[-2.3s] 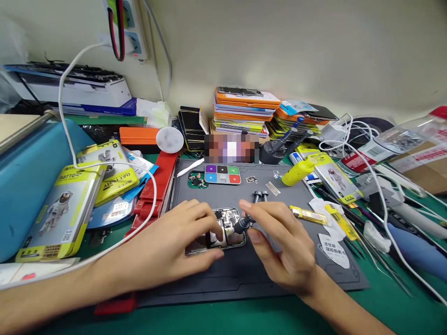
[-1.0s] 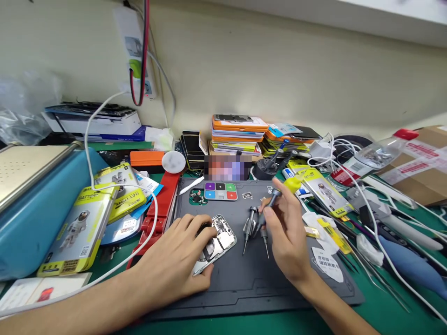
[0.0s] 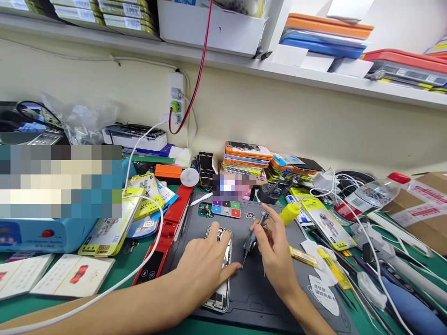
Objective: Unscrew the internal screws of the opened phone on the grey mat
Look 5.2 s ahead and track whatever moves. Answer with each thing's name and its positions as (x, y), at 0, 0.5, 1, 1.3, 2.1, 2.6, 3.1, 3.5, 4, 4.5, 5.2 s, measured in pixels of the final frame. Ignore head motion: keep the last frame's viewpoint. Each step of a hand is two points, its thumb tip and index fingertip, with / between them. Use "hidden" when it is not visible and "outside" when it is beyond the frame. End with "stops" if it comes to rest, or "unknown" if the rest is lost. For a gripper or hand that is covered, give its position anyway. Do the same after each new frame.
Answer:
opened smartphone: (217, 268) (221, 266) (221, 266) (223, 258) stops
grey precision screwdriver: (254, 234) (251, 235) (250, 235) (252, 235) (264, 227) (264, 233) (264, 239) (265, 243) stops
grey precision screwdriver: (261, 252) (261, 252) (261, 252) (261, 252) (261, 252) (261, 252) (261, 257) (261, 261) (253, 270) (241, 271) (235, 275)
left hand: (232, 261)/(226, 238) (217, 289)/(229, 263) (216, 310)/(228, 275) (221, 246)/(212, 248) (218, 258)/(217, 257) (217, 256)/(215, 258) (221, 264)/(217, 265) (221, 261)/(216, 266) (219, 258)/(217, 263) (216, 260)/(214, 269) (221, 274)/(219, 277)
right hand: (258, 223)/(261, 205) (251, 231)/(250, 210) (248, 236)/(246, 216) (249, 236)/(251, 215) (262, 225)/(261, 209) (270, 235)/(266, 227) (264, 235)/(267, 241) (262, 262)/(270, 240) (243, 274)/(255, 249) (233, 276)/(242, 251) (238, 288)/(242, 255)

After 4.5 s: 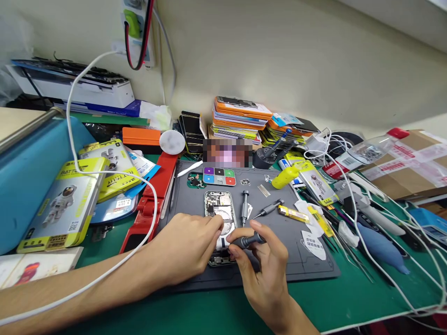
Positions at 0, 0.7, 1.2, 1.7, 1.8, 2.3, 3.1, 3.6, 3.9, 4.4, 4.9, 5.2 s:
grey precision screwdriver: (246, 242) (239, 245) (273, 240) (268, 244) (264, 245) (265, 244) (257, 244) (272, 253) (268, 257) (275, 250) (277, 233) (268, 240)
left hand: (215, 231)/(213, 240) (221, 245)/(219, 248) (227, 242)/(219, 247) (232, 249)/(213, 253) (232, 248)/(216, 252) (227, 245)/(220, 248) (228, 247)/(227, 251) (228, 244)/(226, 249) (229, 247)/(232, 251) (230, 243)/(231, 248) stops
right hand: (236, 247)/(249, 224) (242, 257)/(251, 229) (256, 241)/(287, 216) (256, 248)/(284, 225) (254, 249)/(283, 226) (255, 250)/(282, 225) (259, 257)/(270, 227) (257, 253)/(283, 234) (253, 259)/(284, 244) (266, 254)/(295, 235) (283, 231)/(289, 210) (272, 236)/(288, 216)

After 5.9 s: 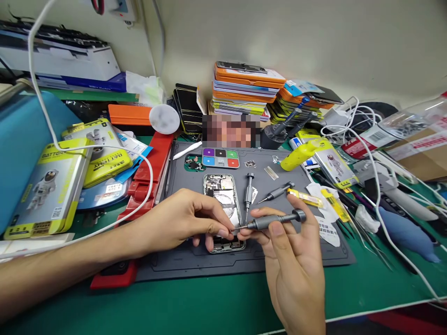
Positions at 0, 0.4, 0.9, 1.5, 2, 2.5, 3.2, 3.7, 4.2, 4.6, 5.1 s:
grey precision screwdriver: (270, 221) (272, 223) (272, 223) (269, 221) (269, 221) (273, 223) (271, 222) (271, 222) (270, 223) (266, 223) (287, 232)
left hand: (232, 232)/(232, 235) (233, 231)/(232, 235) (234, 230)/(232, 236) (237, 234)/(233, 238) (236, 234)/(233, 237) (233, 231)/(232, 235) (234, 234)/(232, 238) (233, 232)/(231, 235) (234, 236)/(232, 237) (234, 242)/(234, 240) (227, 192)/(225, 208)
right hand: (278, 217)/(288, 196) (279, 220)/(293, 200) (277, 218)/(289, 198) (276, 215)/(285, 194) (277, 219)/(288, 196) (277, 221)/(295, 198) (276, 219)/(291, 196) (276, 222)/(293, 195) (276, 222)/(289, 197) (274, 218)/(284, 195) (278, 231)/(331, 201)

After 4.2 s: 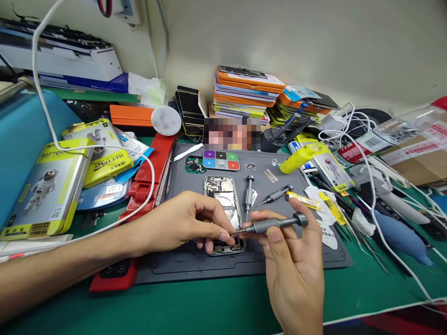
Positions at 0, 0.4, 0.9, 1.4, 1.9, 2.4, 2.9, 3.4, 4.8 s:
grey precision screwdriver: (271, 225) (267, 225) (288, 235) (264, 232) (253, 234) (239, 237) (243, 238) (246, 237) (279, 221)
left hand: (235, 238)/(233, 239) (236, 244)/(235, 242) (229, 195)/(227, 211) (211, 179)/(196, 197) (215, 181)/(198, 200) (220, 188)/(199, 208) (229, 192)/(203, 209) (237, 211)/(219, 213) (237, 224)/(233, 227)
right hand: (277, 225)/(290, 200) (274, 221)/(284, 198) (279, 233)/(331, 205) (248, 239)/(279, 213) (238, 241)/(263, 217) (251, 251)/(259, 221) (250, 248)/(263, 218) (243, 243)/(267, 219) (277, 224)/(302, 203)

